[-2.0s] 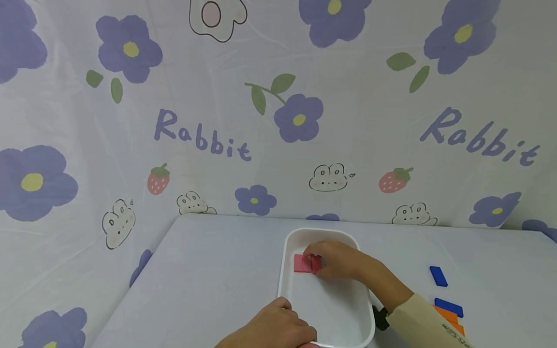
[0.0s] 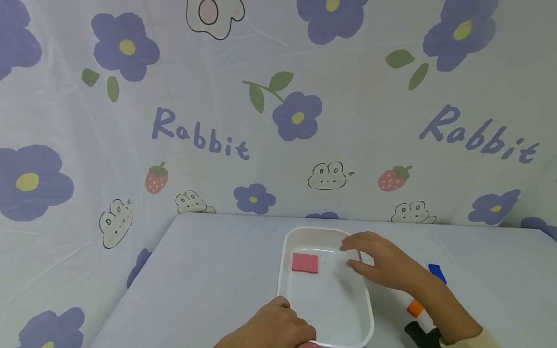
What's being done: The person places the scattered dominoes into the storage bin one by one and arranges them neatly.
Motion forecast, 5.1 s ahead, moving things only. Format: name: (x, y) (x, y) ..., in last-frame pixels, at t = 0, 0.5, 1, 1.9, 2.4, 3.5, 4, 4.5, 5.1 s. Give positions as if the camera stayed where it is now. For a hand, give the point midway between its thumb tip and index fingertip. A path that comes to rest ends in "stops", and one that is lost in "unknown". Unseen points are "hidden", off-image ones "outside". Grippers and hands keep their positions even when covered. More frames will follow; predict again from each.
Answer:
blue domino: (437, 273) (437, 273) (437, 273) (436, 273) (436, 272) (433, 271) (428, 267) (415, 259) (401, 257)
right hand: (344, 251) (398, 252) (421, 262) (420, 267) (421, 266) (417, 265) (411, 261) (401, 258) (388, 258)

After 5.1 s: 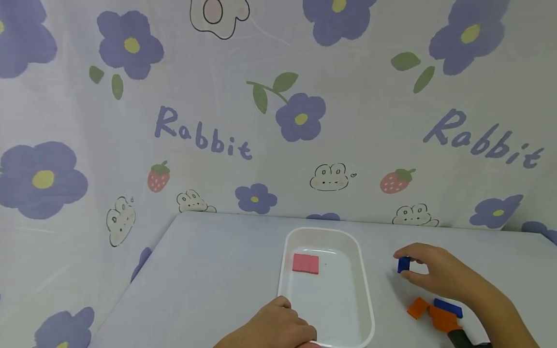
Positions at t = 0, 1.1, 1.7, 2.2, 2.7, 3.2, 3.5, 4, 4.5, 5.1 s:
blue domino: (404, 264) (387, 263) (374, 256) (362, 255) (352, 258) (345, 259) (342, 261) (335, 263) (333, 266) (329, 266)
left hand: (311, 328) (312, 333) (314, 330) (316, 331) (316, 333) (317, 336) (318, 335) (318, 335) (319, 336) (316, 333)
right hand: (389, 260) (374, 259) (363, 252) (353, 253) (345, 255) (340, 255) (337, 257) (331, 259) (328, 260) (324, 261)

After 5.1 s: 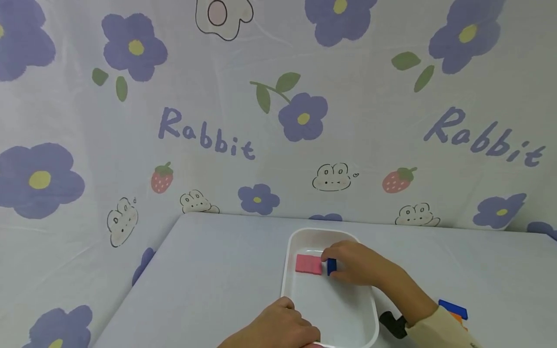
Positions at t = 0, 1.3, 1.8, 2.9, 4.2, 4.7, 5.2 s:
right hand: (326, 261) (322, 259) (321, 259) (324, 257) (414, 266) (430, 282) (427, 287)

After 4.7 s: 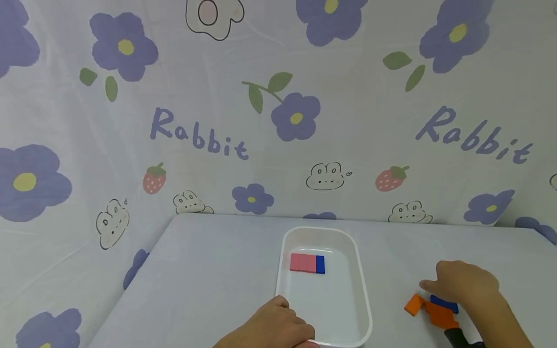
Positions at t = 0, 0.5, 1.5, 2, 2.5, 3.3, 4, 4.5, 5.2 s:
blue domino: (445, 304) (444, 306) (426, 285) (417, 275) (417, 273) (396, 250) (385, 247) (379, 249) (365, 251)
right hand: (422, 279) (419, 284) (408, 271) (406, 271) (403, 267) (385, 246) (376, 247) (371, 251) (360, 252)

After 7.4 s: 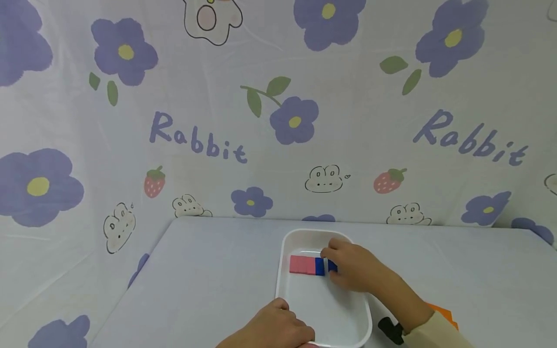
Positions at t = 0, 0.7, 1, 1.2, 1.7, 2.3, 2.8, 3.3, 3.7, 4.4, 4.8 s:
right hand: (327, 257) (324, 260) (323, 259) (323, 258) (323, 261) (381, 270) (409, 295) (406, 297) (406, 295) (395, 287) (396, 290)

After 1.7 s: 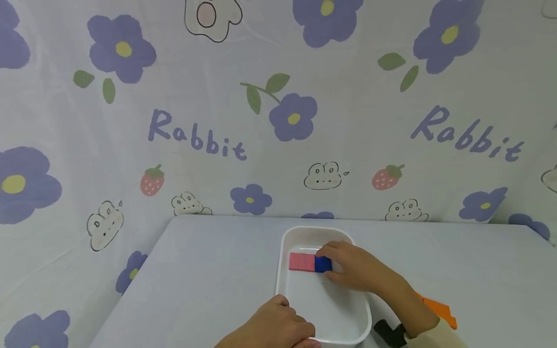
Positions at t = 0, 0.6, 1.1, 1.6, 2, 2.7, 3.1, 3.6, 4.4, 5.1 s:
orange domino: (413, 298) (413, 298) (413, 298) (411, 299) (411, 299) (407, 291) (408, 292) (406, 280) (390, 275) (375, 277)
right hand: (323, 257) (380, 265) (408, 289) (405, 291) (405, 290) (394, 283) (395, 285) (391, 278) (380, 271) (368, 274)

